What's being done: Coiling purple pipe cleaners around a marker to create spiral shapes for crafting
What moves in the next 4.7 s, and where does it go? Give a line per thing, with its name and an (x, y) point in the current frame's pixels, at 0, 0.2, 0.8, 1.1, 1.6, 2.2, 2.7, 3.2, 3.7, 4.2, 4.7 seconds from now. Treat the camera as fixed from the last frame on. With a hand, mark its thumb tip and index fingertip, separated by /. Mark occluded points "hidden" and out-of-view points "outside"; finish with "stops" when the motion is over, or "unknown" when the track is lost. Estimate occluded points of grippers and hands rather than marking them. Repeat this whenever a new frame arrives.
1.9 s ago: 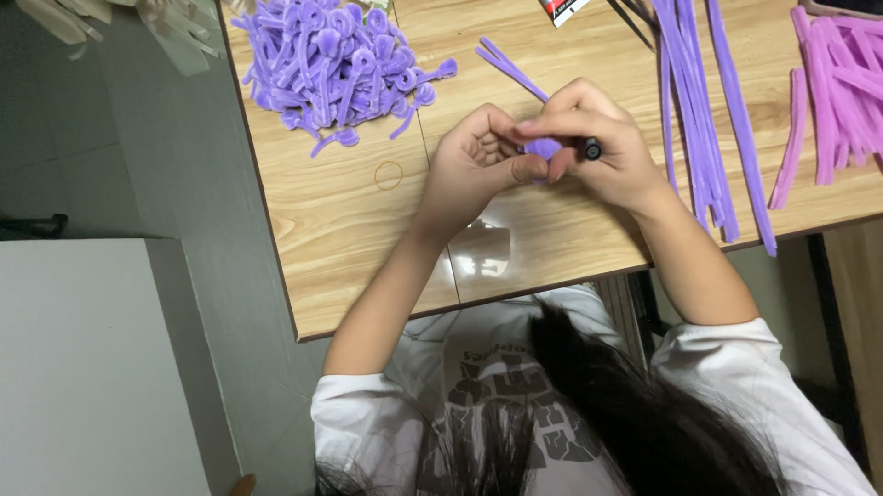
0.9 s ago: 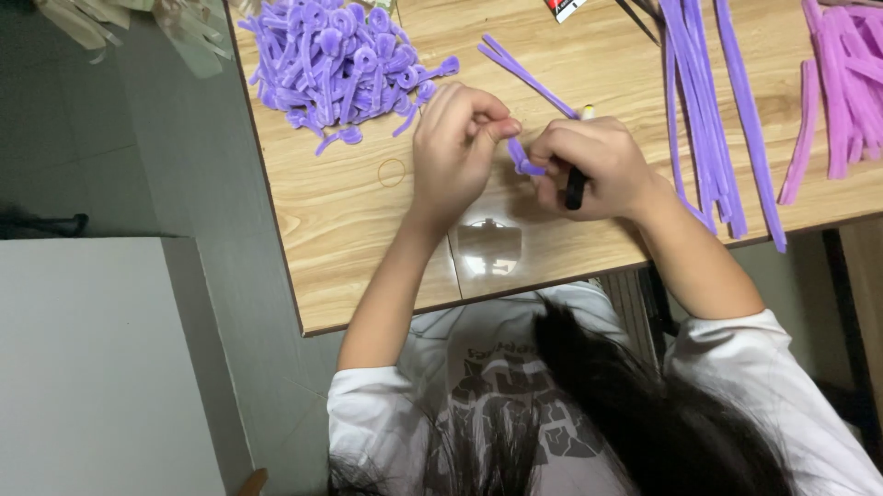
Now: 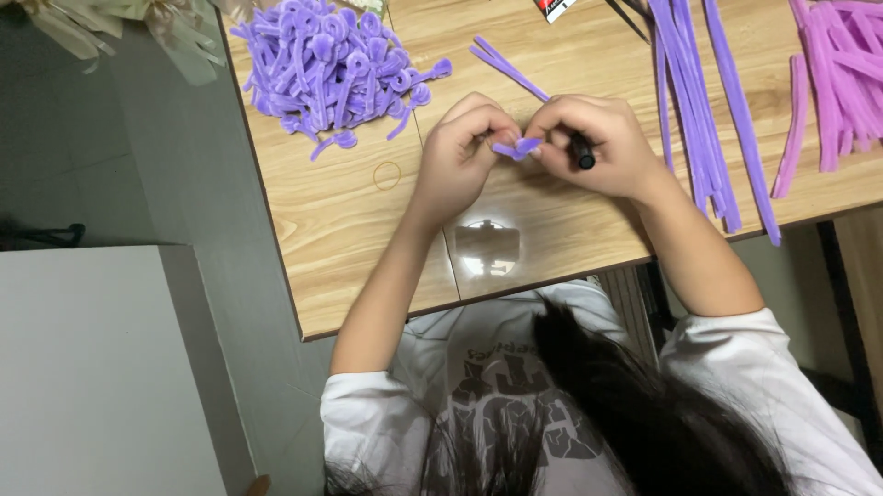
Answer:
white marker with black cap: (582, 152) (574, 165) (590, 139) (614, 135) (597, 127) (596, 136) (571, 155) (596, 126) (564, 157) (571, 139) (582, 149)
coiled purple pipe cleaner: (520, 147) (517, 137) (519, 146) (543, 134) (552, 139) (548, 158) (532, 154) (550, 133) (531, 149) (538, 138) (542, 155)
left hand: (520, 131)/(523, 138) (503, 111)/(507, 129) (505, 142)/(491, 158) (538, 150)/(542, 160) (531, 153)/(546, 137) (546, 176)/(541, 162) (523, 172)/(519, 151) (538, 150)/(538, 150) (524, 160)/(520, 152) (526, 139)/(524, 150) (538, 179)/(529, 173)
right hand: (526, 143)/(532, 141) (526, 143)/(534, 142) (520, 153)/(540, 153) (547, 132)/(561, 132) (550, 134)/(567, 143) (552, 164)/(560, 157) (531, 162)/(550, 157) (554, 134)/(567, 136) (532, 155)/(550, 150) (538, 146)/(555, 140) (540, 156)/(554, 152)

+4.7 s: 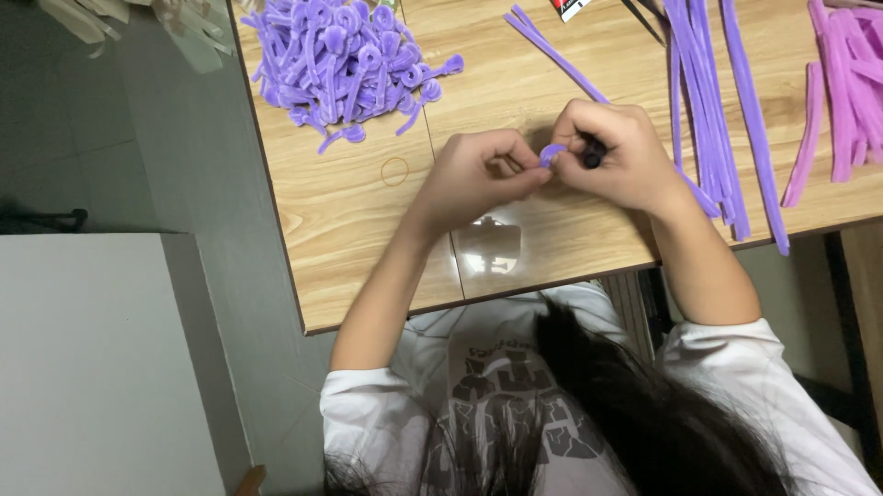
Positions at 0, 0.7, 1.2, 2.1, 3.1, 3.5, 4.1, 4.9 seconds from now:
white marker with black cap: (592, 152) (654, 110) (585, 124) (514, 115) (541, 91) (542, 134) (544, 141) (548, 105)
coiled purple pipe cleaner: (550, 156) (316, 39) hidden hidden hidden hidden hidden hidden
purple pipe cleaner: (590, 91) (590, 91) (537, 105) (478, 192) (564, 127) (550, 125) (567, 131) (592, 102)
left hand: (546, 180)/(537, 174) (324, 46)/(310, 33) (497, 100)/(484, 71) (514, 128)/(520, 121) (533, 131)/(542, 125) (530, 140)/(516, 136) (519, 139)/(504, 137) (513, 128)/(522, 129)
right hand: (549, 157)/(563, 154) (595, 96)/(615, 82) (553, 110)/(572, 107) (551, 133)/(533, 88) (556, 106)/(551, 92) (527, 147)/(533, 133) (537, 148)/(533, 127) (562, 110)/(567, 93)

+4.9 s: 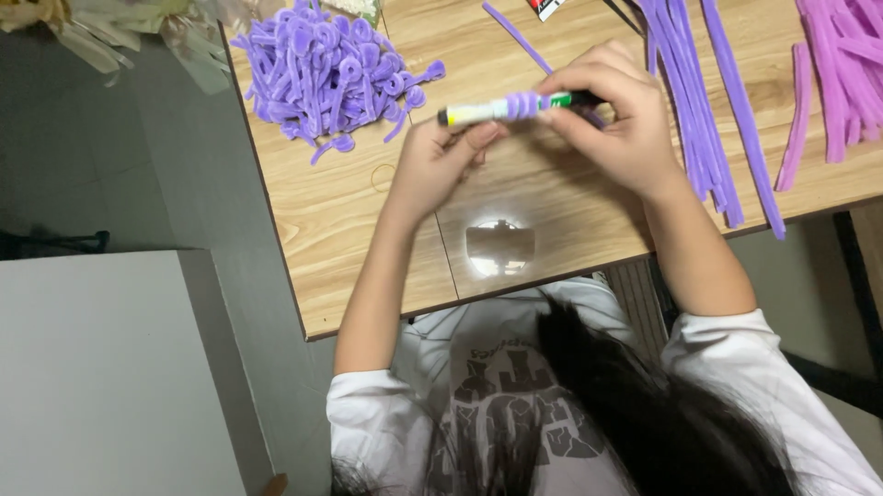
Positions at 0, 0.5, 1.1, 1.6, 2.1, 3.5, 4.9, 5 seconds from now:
white marker with black cap: (521, 106) (520, 144) (507, 112) (509, 117) (517, 166) (552, 127) (593, 136) (601, 133)
purple pipe cleaner: (523, 105) (516, 146) (506, 113) (515, 119) hidden (541, 170) (567, 183) (561, 175)
left hand: (492, 131)/(503, 131) (470, 133)/(494, 139) (497, 127)/(508, 82) (518, 145)/(512, 155) (517, 168)/(515, 162) (539, 156)/(526, 166) (553, 159)/(552, 189) (563, 156)/(553, 193)
right hand: (535, 111)/(539, 93) (538, 148)/(536, 125) (518, 123)/(533, 104) (517, 131)/(534, 107) (516, 174)/(509, 141) (593, 53)/(577, 81) (659, 32)/(668, 88) (695, 32)/(684, 86)

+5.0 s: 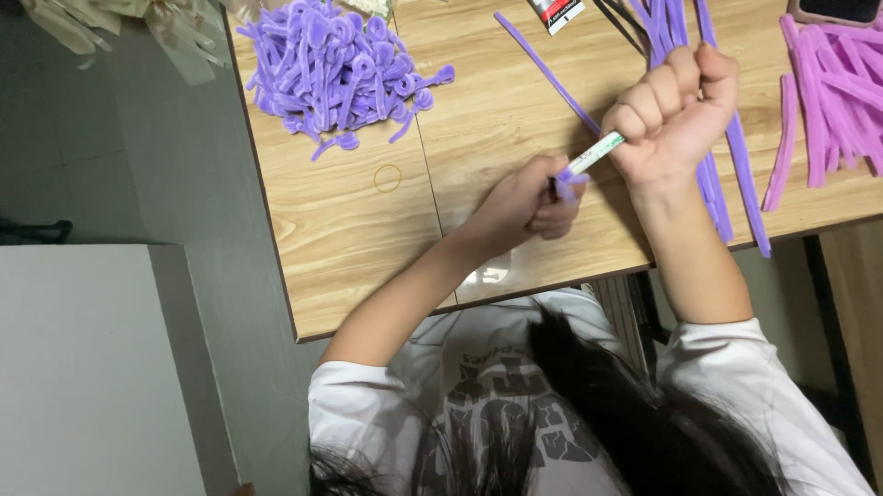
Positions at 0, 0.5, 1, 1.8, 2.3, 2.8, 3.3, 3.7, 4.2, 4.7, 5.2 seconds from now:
white marker with black cap: (607, 143) (631, 119) (619, 172) (642, 146) (608, 168) (603, 160) (590, 166) (584, 182) (602, 145) (606, 149) (600, 142)
purple pipe cleaner: (567, 182) (542, 174) (525, 150) (538, 132) (525, 134) (531, 143) (523, 147) (521, 170) (561, 118) (535, 144) (553, 154)
left hand: (570, 163)/(559, 199) (547, 167)/(535, 191) (507, 114)/(523, 166) (530, 147)/(531, 115) (524, 147)/(518, 120) (545, 156)/(539, 123) (509, 126)/(507, 137) (492, 114)/(489, 126) (526, 159)/(511, 176) (528, 146)/(530, 141) (546, 168)/(541, 155)
right hand: (704, 52)/(689, 102) (708, 26)/(694, 30) (538, 160)/(531, 162) (593, 107)/(629, 92) (576, 131)/(540, 123) (544, 150)/(555, 128) (529, 148)/(530, 136) (525, 185)/(540, 183) (579, 114)/(588, 122) (545, 144)/(547, 138) (554, 157)/(563, 153)

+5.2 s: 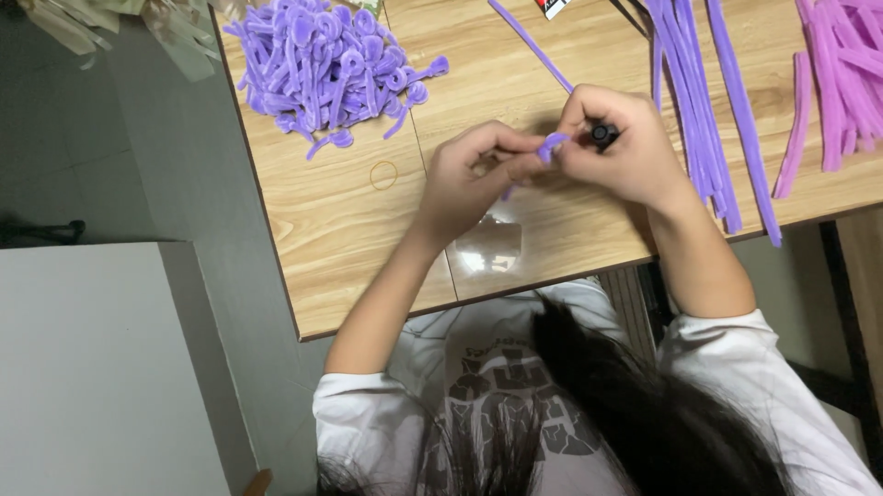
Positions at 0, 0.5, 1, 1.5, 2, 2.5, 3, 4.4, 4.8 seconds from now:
white marker with black cap: (602, 134) (567, 155) (581, 142) (573, 143) (574, 156) (569, 159) (607, 98) (564, 117) (515, 125)
purple pipe cleaner: (552, 147) (527, 146) (540, 133) (532, 152) (529, 144) (520, 158) (436, 80) hidden hidden
purple pipe cleaner: (566, 84) (566, 84) (566, 84) (566, 84) (566, 84) (566, 84) (579, 67) (449, 225) (451, 234)
left hand: (545, 163)/(540, 149) (527, 161)/(517, 144) (521, 136)/(536, 139) (527, 145)/(522, 158) (530, 162)/(517, 163) (532, 154)/(515, 168) (437, 96)/(443, 118) (482, 114)/(485, 112) (504, 135)/(510, 126)
right hand: (554, 150)/(563, 146) (529, 154)/(540, 148) (541, 139)/(550, 138) (538, 149)/(548, 150) (532, 143)/(541, 145) (528, 144)/(547, 151) (561, 93)/(593, 82) (631, 104)/(622, 92) (540, 155)/(523, 93)

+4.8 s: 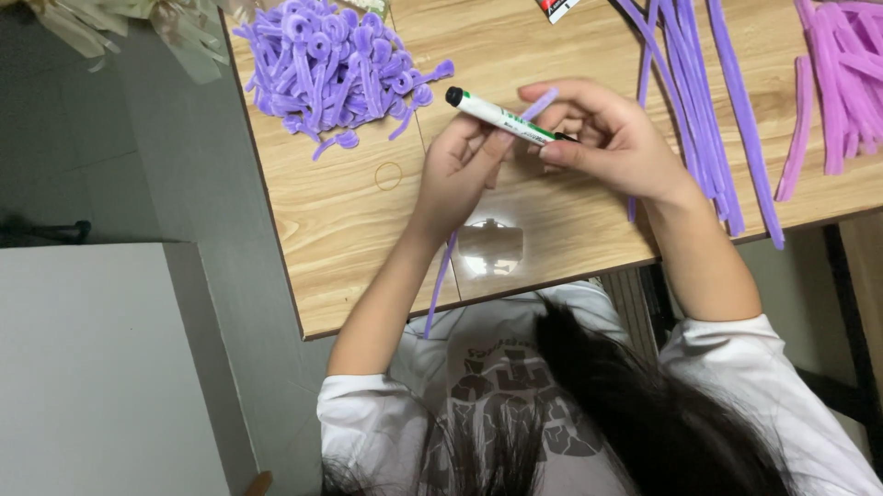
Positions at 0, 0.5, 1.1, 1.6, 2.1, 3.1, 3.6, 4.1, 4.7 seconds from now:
white marker with black cap: (517, 125) (514, 103) (547, 90) (546, 132) (547, 146) (537, 129) (520, 124) (518, 113) (583, 201)
purple pipe cleaner: (455, 227) (500, 145) (534, 122) (550, 136) (548, 148) (542, 134) (531, 124) (524, 117) (586, 211)
left hand: (507, 135)/(513, 127) (524, 138)/(538, 140) (524, 140)/(513, 152) (517, 153)/(522, 138) (500, 164)/(516, 149) (498, 152)/(519, 104) (523, 139)/(523, 155) (508, 132)/(511, 127) (571, 219)/(547, 232)
right hand: (543, 156)/(526, 94) (550, 116)/(528, 94) (559, 100)/(563, 86) (557, 143)/(557, 124) (564, 156)/(558, 139) (551, 141)/(554, 119) (533, 136)/(554, 124) (541, 122)/(536, 109) (534, 131)/(544, 128)

